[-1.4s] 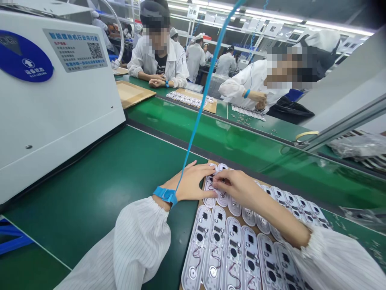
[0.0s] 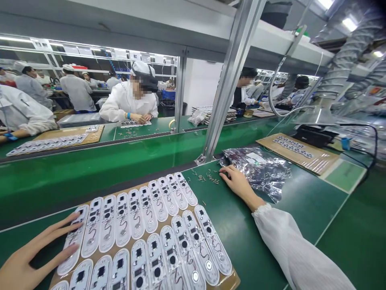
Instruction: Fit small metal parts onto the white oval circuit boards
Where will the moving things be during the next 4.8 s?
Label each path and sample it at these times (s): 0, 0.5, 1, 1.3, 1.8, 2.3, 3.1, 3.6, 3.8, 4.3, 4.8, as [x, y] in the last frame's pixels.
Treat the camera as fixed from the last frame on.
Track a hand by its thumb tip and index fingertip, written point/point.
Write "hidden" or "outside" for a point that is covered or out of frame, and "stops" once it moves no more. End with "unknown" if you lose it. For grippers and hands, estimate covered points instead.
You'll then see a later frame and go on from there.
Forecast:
small metal part: hidden hidden hidden [207, 174] [167, 175] [121, 191] [119, 183] [123, 185] stops
left hand: [73, 242]/[82, 225] [76, 236]/[82, 223] [78, 233]/[82, 224] [77, 231]/[84, 222] [103, 212]/[108, 197] [127, 193]/[135, 178] [121, 184]/[123, 181] [123, 188]/[124, 185] stops
right hand: [220, 173]/[219, 173] [208, 176]/[208, 176] [209, 172]/[208, 173] [209, 175]/[206, 173] [168, 176]/[169, 173] [121, 190]/[126, 193] [119, 186]/[123, 184] [124, 181]/[130, 186] [121, 186]/[127, 184] [121, 185]/[122, 190] [122, 182]/[130, 200]

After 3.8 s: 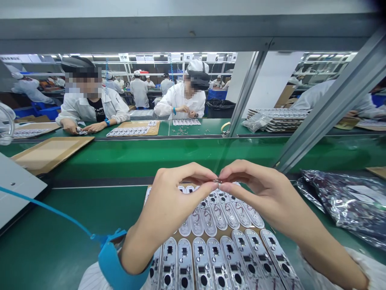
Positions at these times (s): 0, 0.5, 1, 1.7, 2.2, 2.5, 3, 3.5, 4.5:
small metal part: [218, 181] [215, 183] [214, 182] [213, 179] [213, 182] [215, 184] [227, 195] [224, 185] [229, 191]
left hand: [218, 184]/[220, 183] [217, 182]/[220, 182] [216, 183]/[217, 183] [212, 182]/[214, 174] [211, 187]/[213, 178] [210, 188]/[214, 180] [221, 198]/[237, 202] [215, 195]/[229, 197] [231, 194]/[232, 197]
right hand: [219, 183]/[217, 181] [215, 182]/[210, 185] [216, 179]/[216, 197] [216, 183]/[210, 190] [218, 185]/[212, 192] [220, 186]/[220, 199] [224, 201]/[244, 214] [221, 188]/[239, 206] [234, 195]/[226, 190]

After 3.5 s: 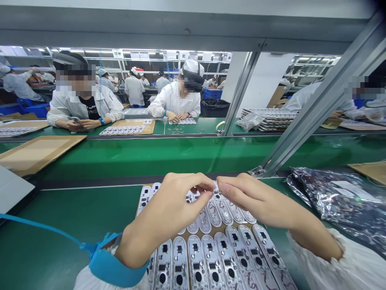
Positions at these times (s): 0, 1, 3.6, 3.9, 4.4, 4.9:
small metal part: [218, 183] [223, 189] [285, 266] outside outside [307, 281]
left hand: [210, 193]/[222, 195] [224, 192]/[225, 194] outside outside outside [301, 279]/outside
right hand: [215, 186]/[233, 203] [228, 193]/[219, 188] [315, 285]/[300, 285] outside outside [313, 286]/[305, 287]

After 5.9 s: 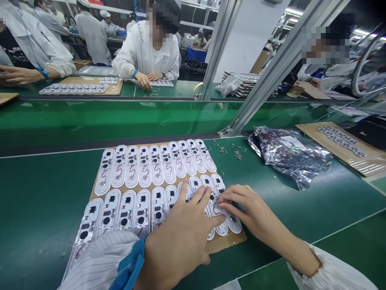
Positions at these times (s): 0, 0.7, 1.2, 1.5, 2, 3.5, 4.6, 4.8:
left hand: [214, 264]/[224, 221] [210, 255]/[223, 222] [208, 257]/[222, 223] [210, 256]/[223, 224] [211, 259]/[226, 221] [222, 237]/[226, 219] [225, 230]/[226, 219] [233, 257]/[226, 219]
right hand: [219, 202]/[218, 207] [218, 200]/[217, 207] [216, 198]/[217, 207] [215, 202]/[217, 209] [228, 150]/[227, 151] [233, 143]/[232, 144] [219, 145]/[216, 146] [218, 147]/[218, 147]

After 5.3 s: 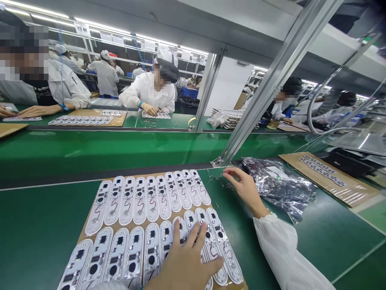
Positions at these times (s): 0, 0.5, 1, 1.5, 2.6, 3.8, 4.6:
small metal part: hidden hidden hidden hidden [222, 181] [216, 188] [221, 261]
left hand: [224, 272]/[224, 264] [222, 278]/[223, 263] [221, 284]/[223, 263] [222, 286]/[223, 261] [219, 289]/[222, 261] outside/[229, 250] [221, 263]/[223, 274]
right hand: [224, 173]/[223, 172] [218, 178]/[217, 178] [224, 175]/[222, 174] [226, 183]/[226, 184] [223, 182]/[221, 181] [220, 189]/[219, 189] [222, 261]/[219, 260]

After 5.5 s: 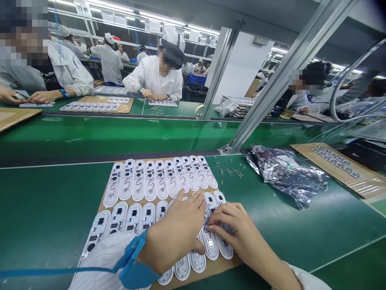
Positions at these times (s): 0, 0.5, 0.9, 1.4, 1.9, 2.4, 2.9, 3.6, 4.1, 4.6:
small metal part: hidden hidden hidden hidden hidden [217, 163] [203, 181] [205, 178] hidden hidden
left hand: [205, 256]/[208, 205] [205, 255]/[207, 202] [203, 270]/[208, 203] [201, 269]/[206, 202] [203, 272]/[207, 202] [205, 267]/[208, 203] [206, 184]/[206, 188] [198, 182]/[195, 195] [196, 183]/[192, 195] [195, 184]/[191, 194]
right hand: [206, 226]/[208, 228] [209, 222]/[208, 227] [207, 221]/[207, 226] [207, 228]/[209, 227] [218, 165]/[216, 166] [220, 163]/[221, 165] [203, 181]/[204, 179] [210, 177]/[207, 180] [239, 161]/[237, 162] [226, 160]/[224, 160]

